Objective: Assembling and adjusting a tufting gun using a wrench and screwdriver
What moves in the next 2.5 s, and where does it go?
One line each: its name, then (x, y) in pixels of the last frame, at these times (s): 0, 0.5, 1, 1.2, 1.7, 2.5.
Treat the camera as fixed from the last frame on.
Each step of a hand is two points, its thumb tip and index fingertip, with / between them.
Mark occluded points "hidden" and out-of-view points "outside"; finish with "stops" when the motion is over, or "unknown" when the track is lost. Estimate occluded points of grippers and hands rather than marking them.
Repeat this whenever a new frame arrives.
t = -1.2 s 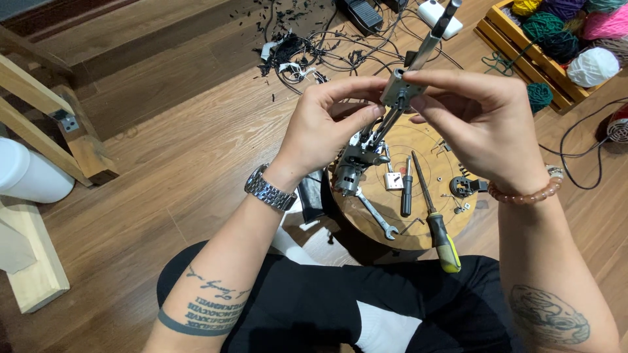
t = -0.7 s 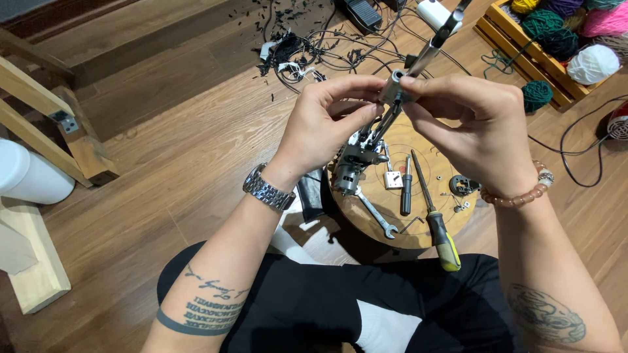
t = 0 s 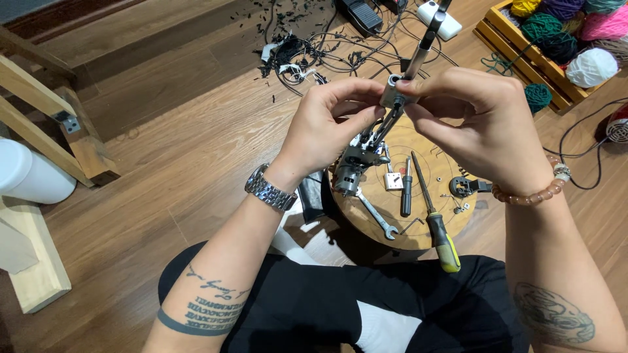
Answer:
metal slider block with long flat arm: (405, 75) (407, 74) (406, 74) (410, 72) (413, 72) (440, 68)
left hand: (383, 113)/(388, 92) (382, 106)/(390, 79) (384, 104)/(390, 81) (387, 103)/(393, 78) (383, 95)/(399, 65) (387, 108)/(396, 71)
right hand: (407, 110)/(409, 104) (408, 111)/(408, 99) (411, 108)/(408, 92) (410, 114)/(415, 94) (409, 115)/(423, 102) (432, 102)/(434, 80)

